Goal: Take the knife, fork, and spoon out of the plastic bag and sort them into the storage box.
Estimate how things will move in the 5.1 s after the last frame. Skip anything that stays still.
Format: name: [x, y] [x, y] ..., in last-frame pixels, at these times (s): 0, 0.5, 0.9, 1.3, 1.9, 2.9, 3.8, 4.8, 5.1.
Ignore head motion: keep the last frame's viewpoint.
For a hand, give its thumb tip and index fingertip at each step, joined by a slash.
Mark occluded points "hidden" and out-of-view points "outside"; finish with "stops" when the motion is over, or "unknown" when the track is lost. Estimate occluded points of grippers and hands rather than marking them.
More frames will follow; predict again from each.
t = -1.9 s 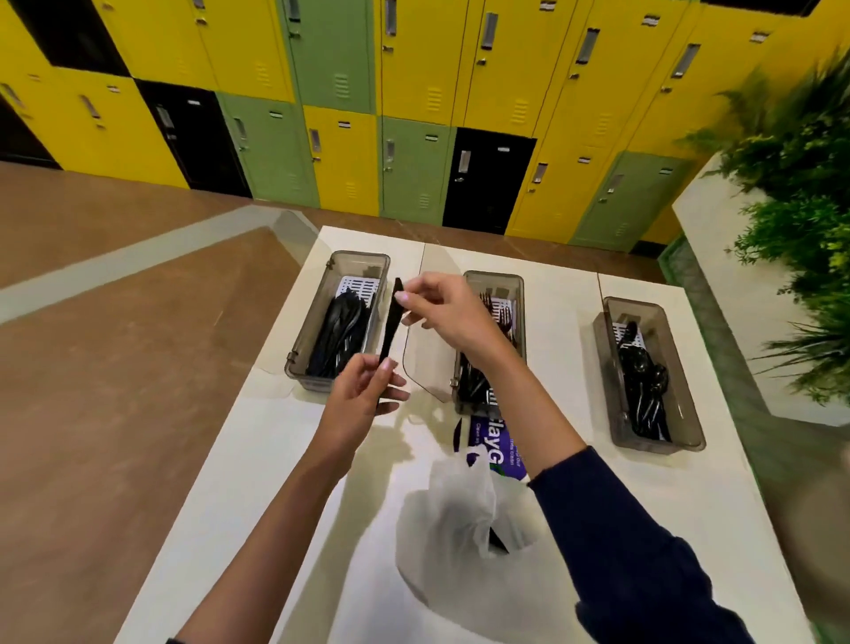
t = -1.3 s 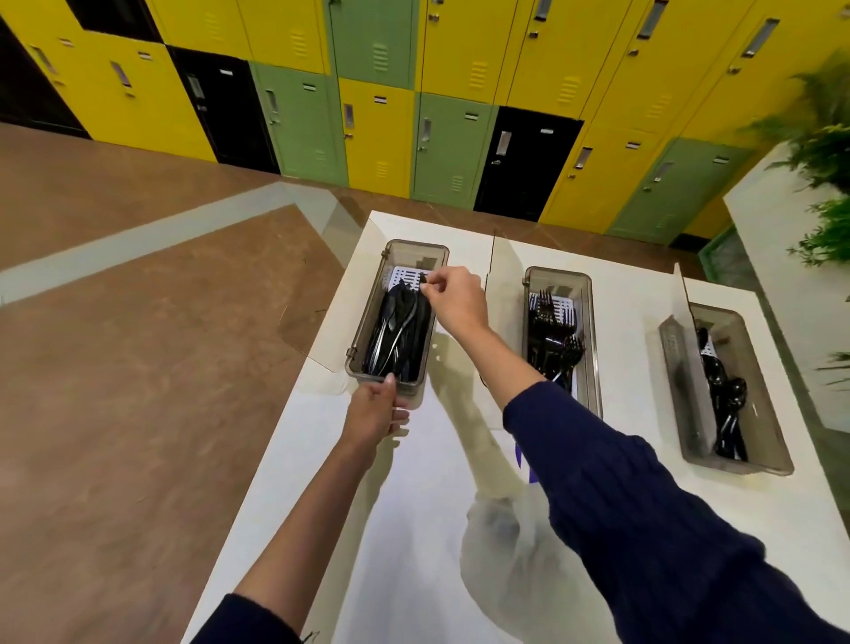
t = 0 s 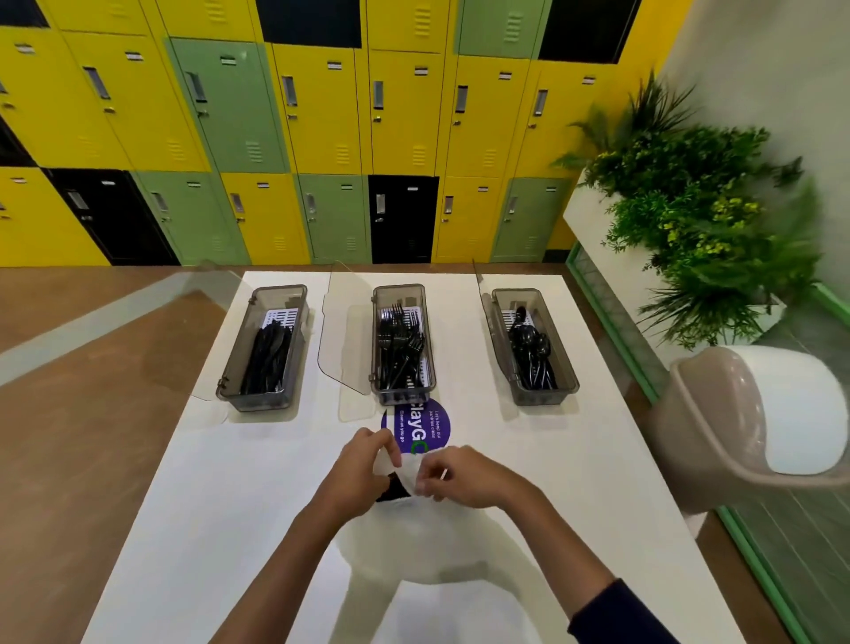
white plastic bag: [422, 528] [420, 527] [407, 530] [407, 531] [427, 496] [438, 520] [439, 509] [463, 532] [463, 532]
bunch of black plastic knives: hidden hidden hidden hidden [429, 481] [422, 499] [463, 494] [438, 411] [432, 414]
bunch of black plastic forks: hidden hidden hidden hidden hidden hidden [458, 488] [450, 405] [448, 405]
left hand: [387, 474]/[399, 460] [395, 460]/[413, 449] [380, 448]/[405, 450] [382, 446]/[405, 440] [348, 518]/[376, 442] [404, 455]/[416, 431] [383, 472]/[401, 425] [441, 413]/[462, 428] [456, 409]/[468, 411]
right hand: [421, 485]/[416, 492] [423, 449]/[421, 449] [438, 502]/[445, 515] [396, 478]/[392, 497] [455, 540]/[460, 457] [447, 509]/[447, 485] [460, 513]/[468, 507] [437, 368]/[429, 398] [430, 368]/[405, 400]

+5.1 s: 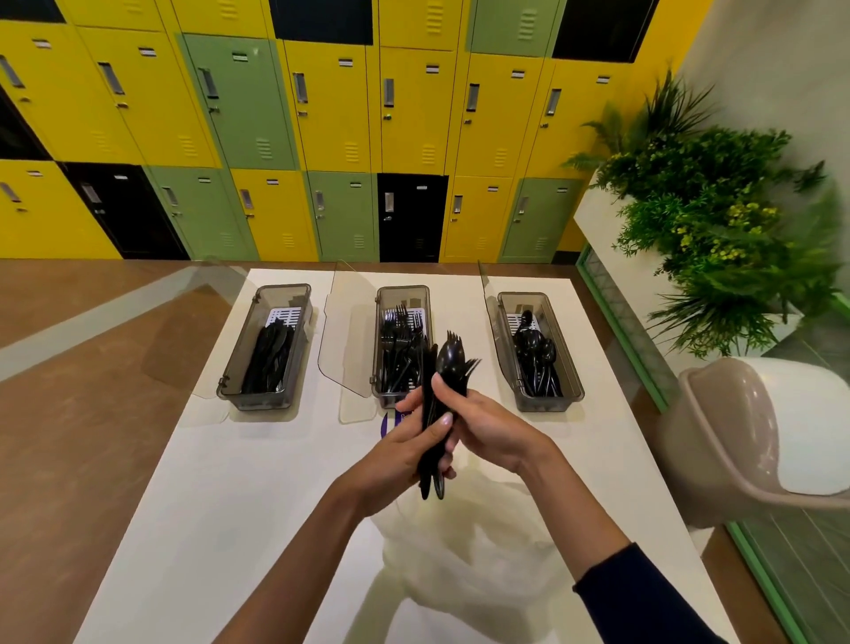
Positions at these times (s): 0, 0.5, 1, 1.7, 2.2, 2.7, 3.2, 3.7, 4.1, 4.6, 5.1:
bunch of black plastic knives: [429, 422] [397, 401] [382, 386] [348, 371] [344, 371] [355, 372] [360, 370] [382, 365] [426, 365] [455, 370] [449, 380]
bunch of black plastic forks: [445, 414] [443, 380] [431, 359] [420, 319] [397, 343] [393, 339] hidden hidden hidden hidden hidden
bunch of black plastic spoons: [445, 396] [409, 375] [395, 360] [354, 347] [351, 347] [363, 346] [378, 352] [409, 340] [450, 338] [565, 321] [537, 338]
left hand: [454, 418]/[466, 419] [414, 389]/[427, 405] [401, 370]/[407, 392] [358, 360]/[370, 378] [356, 359]/[362, 382] [369, 360]/[373, 382] [373, 365]/[374, 383] [397, 357]/[399, 370] [438, 358]/[439, 374] [452, 361]/[470, 374] [454, 377]/[464, 376]
right hand: [429, 375]/[402, 407] [474, 332]/[442, 342] [416, 325]/[410, 335] [424, 286]/[419, 290] [403, 335]/[408, 326] [397, 298]/[394, 314] [387, 342]/[376, 343] [422, 333]/[406, 329] [446, 336]/[444, 331] [559, 289]/[561, 288] [532, 312]/[532, 304]

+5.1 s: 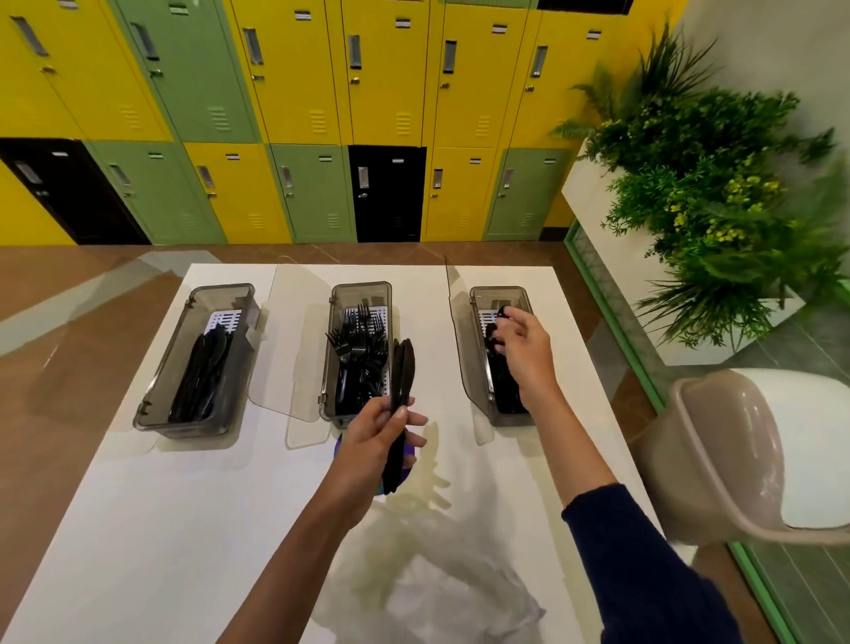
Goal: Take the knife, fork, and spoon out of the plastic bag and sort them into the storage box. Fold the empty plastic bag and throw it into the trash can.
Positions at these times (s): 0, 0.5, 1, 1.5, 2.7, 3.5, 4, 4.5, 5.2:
white plastic bag: [428, 578] [428, 578] hidden hidden [424, 564] [460, 599] [417, 610] [393, 634] [378, 611]
bunch of black plastic knives: [398, 414] [321, 428] [180, 365] [201, 374] hidden hidden hidden hidden hidden
bunch of black plastic spoons: [506, 356] [483, 371] hidden hidden hidden hidden hidden hidden hidden
left hand: [405, 410]/[417, 406] [313, 413]/[339, 413] [146, 418]/[178, 427] [164, 419]/[181, 441] outside/[476, 621] [433, 623]/outside [276, 631]/outside [306, 511]/[283, 496] [276, 510]/[269, 490]
right hand: [502, 321]/[504, 309] [307, 381]/[309, 376] [160, 333]/[173, 325] [180, 337]/[211, 332] [544, 586]/[530, 577] [527, 620]/[529, 599] outside [470, 553]/[464, 532] [488, 511]/[479, 496]

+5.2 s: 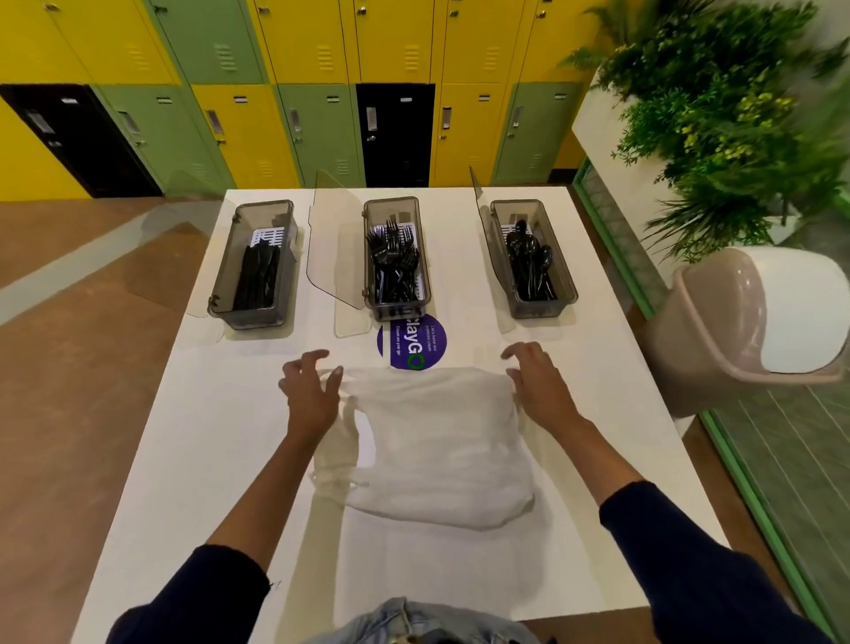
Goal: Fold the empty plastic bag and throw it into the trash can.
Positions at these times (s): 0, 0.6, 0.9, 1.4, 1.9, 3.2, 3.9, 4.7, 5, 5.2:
white plastic bag: [428, 445] [443, 450] [445, 449] [429, 490] [444, 511] [424, 447] [424, 452] [424, 427] [420, 441] [417, 437]
left hand: [338, 372]/[329, 360] [415, 548]/[426, 479] [409, 479]/[399, 472] [379, 463]/[366, 450] [430, 429]/[410, 421] [409, 447]/[393, 462] [399, 482]/[405, 459] [403, 414]/[397, 421] [412, 439]/[408, 420] [408, 447]/[401, 406]
right hand: [514, 373]/[506, 363] [496, 527]/[487, 466] [507, 460]/[516, 477] [491, 477]/[513, 497] [439, 469]/[449, 464] [446, 447]/[472, 472] [437, 485]/[437, 431] [435, 408]/[455, 406] [423, 433]/[424, 401] [414, 431]/[425, 397]

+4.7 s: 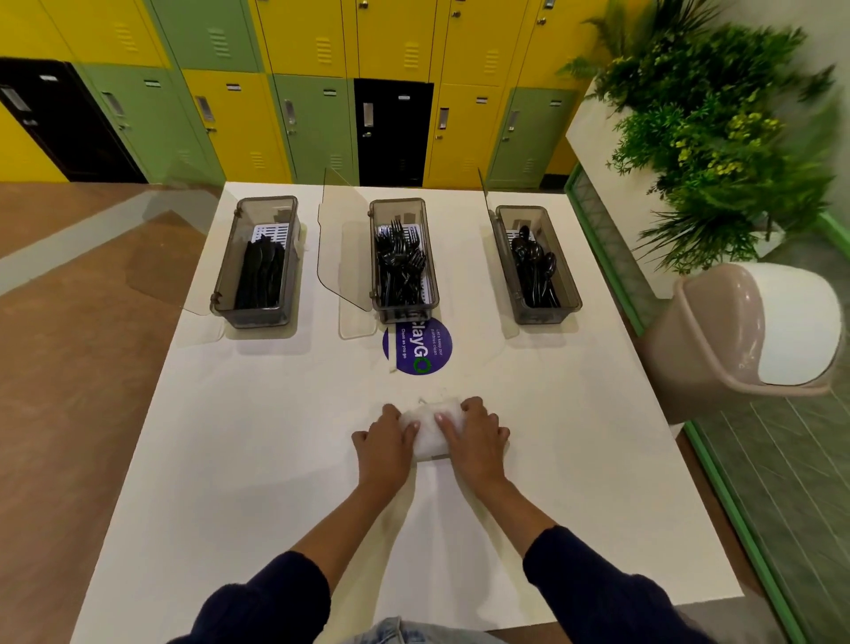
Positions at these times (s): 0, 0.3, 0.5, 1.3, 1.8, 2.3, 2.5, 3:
white plastic bag: [430, 430] [426, 445] [423, 439] [437, 440] [573, 396] outside [789, 338] hidden
white trash can swing lid: [797, 323] [797, 323] [797, 323] [797, 323] [797, 323] [797, 323] [798, 288] [764, 289]
left hand: [410, 417]/[403, 424] [421, 443]/[413, 423] [416, 451]/[408, 409] [429, 442]/[414, 416] [573, 403]/[571, 395] [729, 358]/[698, 352] [730, 358]/[706, 358] [720, 357]/[700, 362]
right hand: [442, 412]/[460, 410] [430, 436]/[430, 404] [421, 435]/[431, 400] [448, 409]/[456, 384] [577, 382]/[559, 370] outside [801, 333]/[812, 326] [753, 366]/[751, 355]

